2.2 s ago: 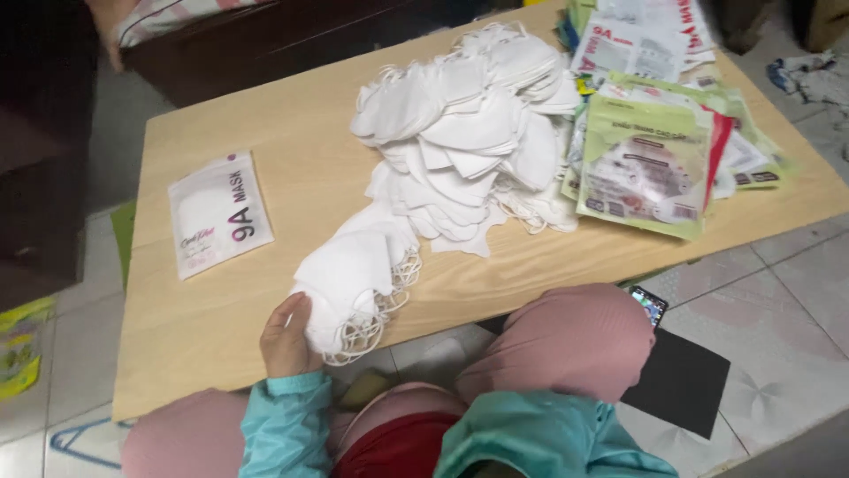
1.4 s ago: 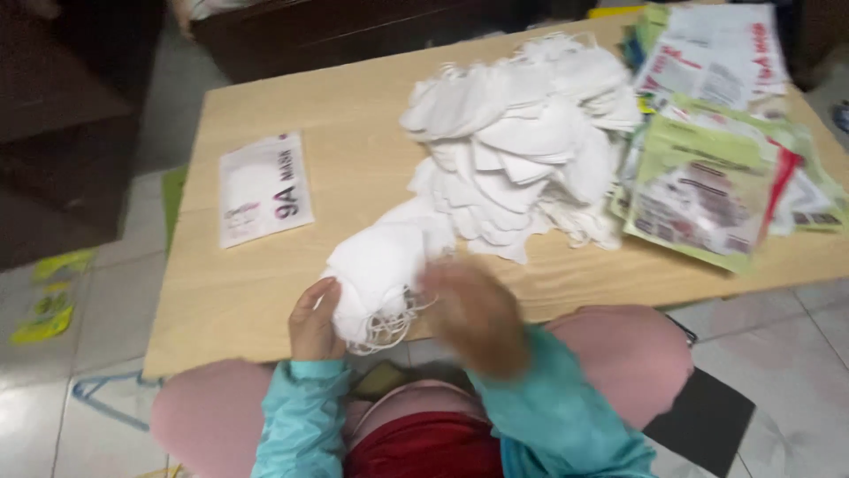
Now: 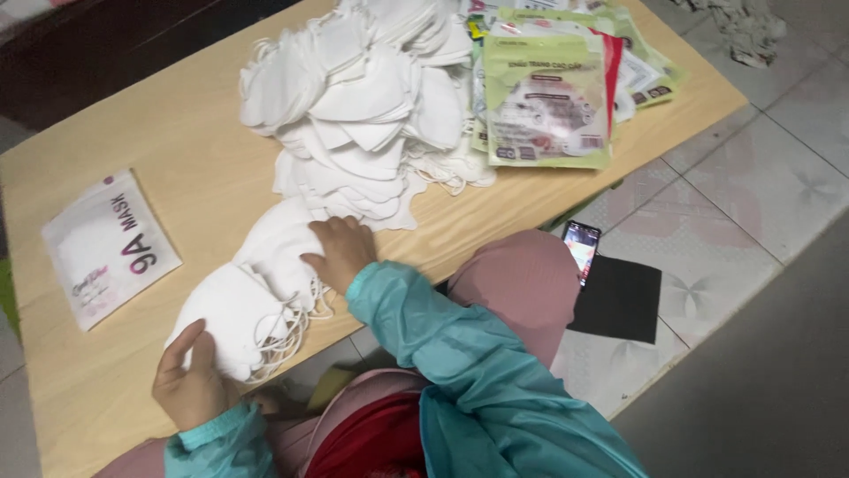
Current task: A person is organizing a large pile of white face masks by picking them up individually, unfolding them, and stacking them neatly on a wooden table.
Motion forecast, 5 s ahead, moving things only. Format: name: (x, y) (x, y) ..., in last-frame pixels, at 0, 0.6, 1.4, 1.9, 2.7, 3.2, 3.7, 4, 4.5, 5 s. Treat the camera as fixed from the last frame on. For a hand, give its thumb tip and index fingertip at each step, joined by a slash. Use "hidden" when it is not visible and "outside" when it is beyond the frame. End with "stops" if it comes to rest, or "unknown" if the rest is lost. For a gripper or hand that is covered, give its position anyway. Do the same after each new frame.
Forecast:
stack of white face masks: (236, 319) (226, 326) (235, 324) (229, 330) (237, 325) (241, 330) (234, 319) (233, 322) (238, 333) (219, 323)
white face mask: hidden hidden (284, 242) (261, 245) hidden hidden hidden hidden hidden hidden
white face mask: hidden hidden hidden hidden (283, 243) (247, 261) hidden hidden hidden hidden
white face mask: hidden hidden hidden hidden hidden hidden (280, 238) (280, 238) (234, 256) hidden
left hand: (204, 344)/(198, 328) (198, 344)/(190, 330) (193, 336)/(171, 325) (180, 343)/(173, 335) (201, 342)/(181, 328) (186, 342)/(197, 332) (195, 347)/(172, 327) (193, 346)/(188, 330) (177, 336)/(198, 324) (173, 347)/(178, 338)
right hand: (304, 257)/(311, 229) (328, 216)/(331, 208) (313, 252)/(312, 229) (302, 250)/(302, 243) (317, 249)/(311, 243) (288, 267)/(281, 258) (294, 277)/(286, 253) (310, 268)/(301, 259) (273, 285)/(261, 277) (282, 305)/(269, 297)

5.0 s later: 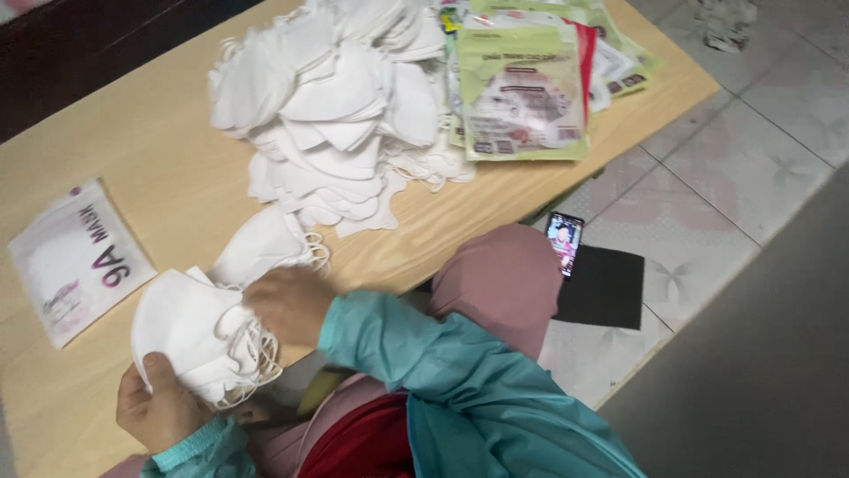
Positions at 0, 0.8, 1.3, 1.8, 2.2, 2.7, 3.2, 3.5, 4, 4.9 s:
stack of white face masks: (199, 335) (198, 345) (207, 348) (202, 345) (196, 346) (214, 360) (182, 349) (182, 349) (210, 369) (225, 315)
white face mask: (263, 246) (263, 246) (229, 258) hidden hidden hidden hidden hidden hidden hidden
white face mask: hidden hidden hidden (256, 242) (247, 252) (200, 307) hidden hidden hidden hidden
white face mask: hidden hidden hidden hidden hidden (240, 249) (240, 249) (232, 257) (180, 312) hidden
left hand: (151, 362)/(156, 352) (160, 368)/(157, 351) (167, 361)/(166, 350) (167, 363)/(156, 354) (168, 364)/(159, 350) (160, 356)/(176, 348) (148, 372)/(137, 365) (154, 371)/(147, 357) (176, 340)/(176, 339) (173, 335)/(176, 328)
right hand: (263, 313)/(249, 304) (263, 283)/(262, 250) (245, 288)/(234, 273) (245, 304)/(231, 290) (278, 262)/(271, 256) (240, 344)/(209, 333) (274, 295)/(264, 278) (273, 276)/(272, 274) (221, 340)/(219, 345) (304, 207)/(310, 192)

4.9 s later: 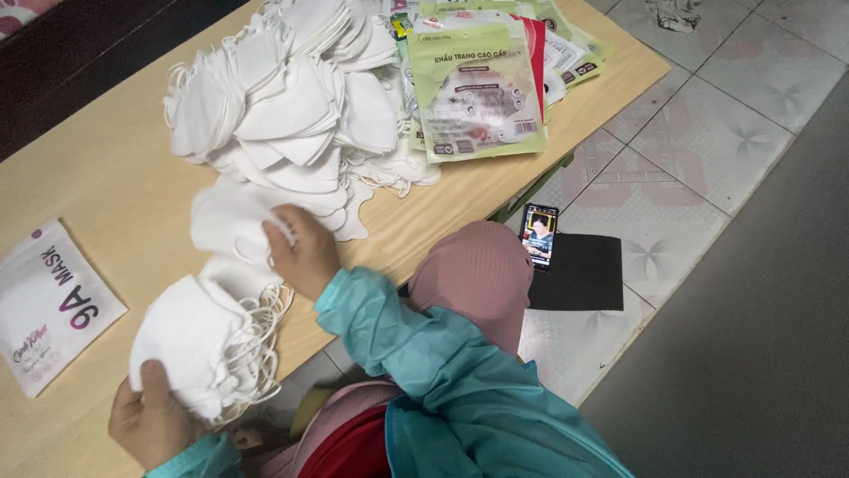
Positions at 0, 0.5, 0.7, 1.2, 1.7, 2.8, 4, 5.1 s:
stack of white face masks: (199, 345) (254, 332) (254, 332) (254, 332) hidden hidden hidden hidden
bunch of white face masks: (236, 223) (241, 252) (237, 266) (223, 284) (232, 306) (231, 306) (145, 349) (181, 335)
left hand: (150, 371)/(153, 364) (193, 301)/(183, 292) (196, 302)/(198, 294) (204, 312)/(196, 297) (199, 325)/(202, 305) (181, 326)/(180, 309) (139, 360)/(13, 399) (166, 346)/(147, 347)
right hand: (269, 228)/(273, 212) (287, 223)/(283, 214) (277, 233)/(276, 227) (264, 253)/(266, 242) (242, 283)/(247, 247) (259, 251)/(256, 239) (258, 272)/(267, 243) (227, 313)/(221, 311)

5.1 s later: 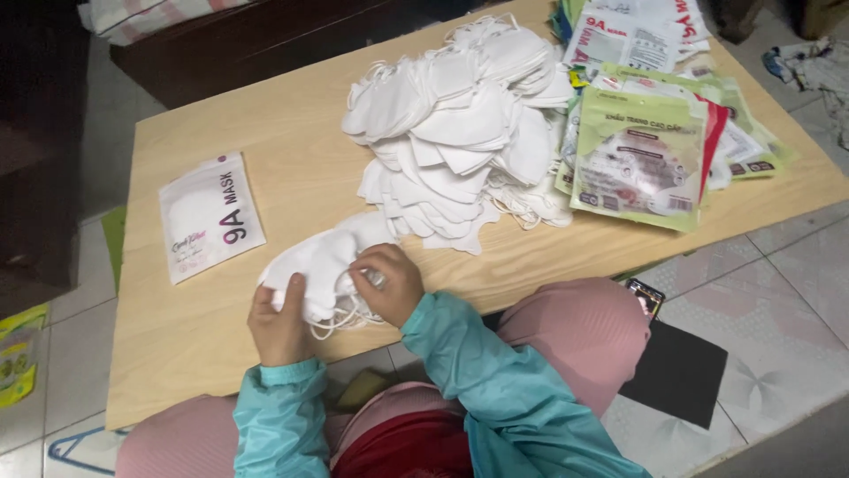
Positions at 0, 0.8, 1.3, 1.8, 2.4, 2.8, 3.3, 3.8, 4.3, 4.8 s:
bunch of white face masks: (312, 275) (269, 280) (301, 285) (272, 279) (263, 283) (287, 283) (273, 278) (262, 280) (301, 276) (267, 286)
white face mask: hidden hidden hidden (352, 245) (348, 246) (333, 236) hidden hidden hidden hidden
white face mask: hidden hidden hidden hidden hidden hidden (358, 241) (351, 251) (310, 267) hidden
left hand: (296, 278)/(281, 273) (244, 303)/(239, 284) (274, 291)/(274, 279) (244, 293)/(229, 275) (234, 296)/(227, 280) (259, 281)/(258, 270) (252, 289)/(224, 275) (238, 296)/(230, 280) (296, 287)/(283, 279) (240, 299)/(219, 281)
right hand: (354, 271)/(352, 268) (394, 233)/(395, 223) (336, 296)/(337, 279) (377, 260)/(369, 241) (370, 267)/(363, 256) (361, 253)/(350, 240) (340, 286)/(338, 267) (363, 256)/(352, 251) (319, 312)/(307, 295) (358, 278)/(357, 269)

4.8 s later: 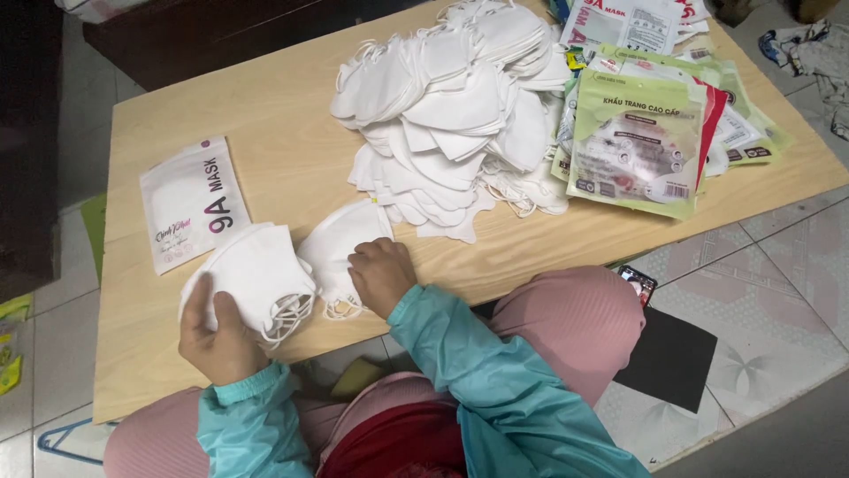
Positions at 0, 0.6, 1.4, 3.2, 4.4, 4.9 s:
left hand: (226, 294)/(205, 277) (218, 296)/(207, 279) (224, 306)/(195, 281) (193, 385)/(192, 366) (226, 294)/(179, 278) (234, 300)/(226, 286)
right hand: (349, 271)/(347, 261) (356, 262)/(359, 261) (343, 285)/(347, 265) (372, 254)/(368, 252) (368, 253)/(377, 224) (383, 227)/(387, 214)

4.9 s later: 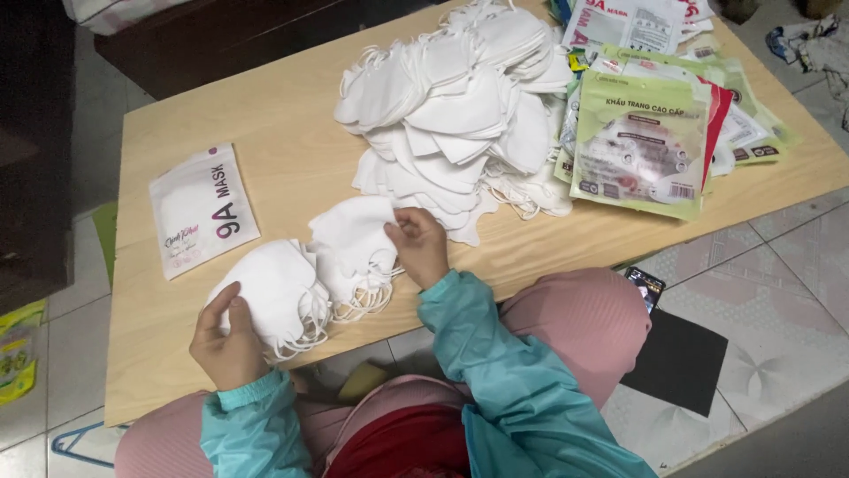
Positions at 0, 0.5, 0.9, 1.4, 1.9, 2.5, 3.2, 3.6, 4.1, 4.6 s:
bunch of white face masks: (269, 292) (322, 293) (323, 287) (321, 278) (273, 283) (258, 288) (295, 292) (272, 293) (274, 295) (304, 296)
white face mask: (354, 239) (337, 246) (341, 239) hidden hidden hidden hidden hidden hidden hidden
white face mask: hidden hidden hidden hidden hidden hidden (353, 240) (353, 240) (351, 242) (336, 236)
left hand: (239, 301)/(232, 287) (270, 282)/(284, 272) (275, 285)/(281, 283) (283, 284)/(244, 257) (242, 293)/(232, 277) (223, 299)/(217, 285) (266, 289)/(254, 284) (238, 293)/(226, 291) (236, 297)/(227, 292) (270, 294)/(268, 275)
right hand: (386, 228)/(391, 215) (375, 233)/(381, 221) (382, 232)/(388, 219) (362, 247)/(366, 238) (371, 244)/(378, 227) (381, 238)/(381, 231) (375, 255)/(377, 237) (383, 253)/(385, 252) (376, 256)/(381, 232) (376, 232)/(379, 224)

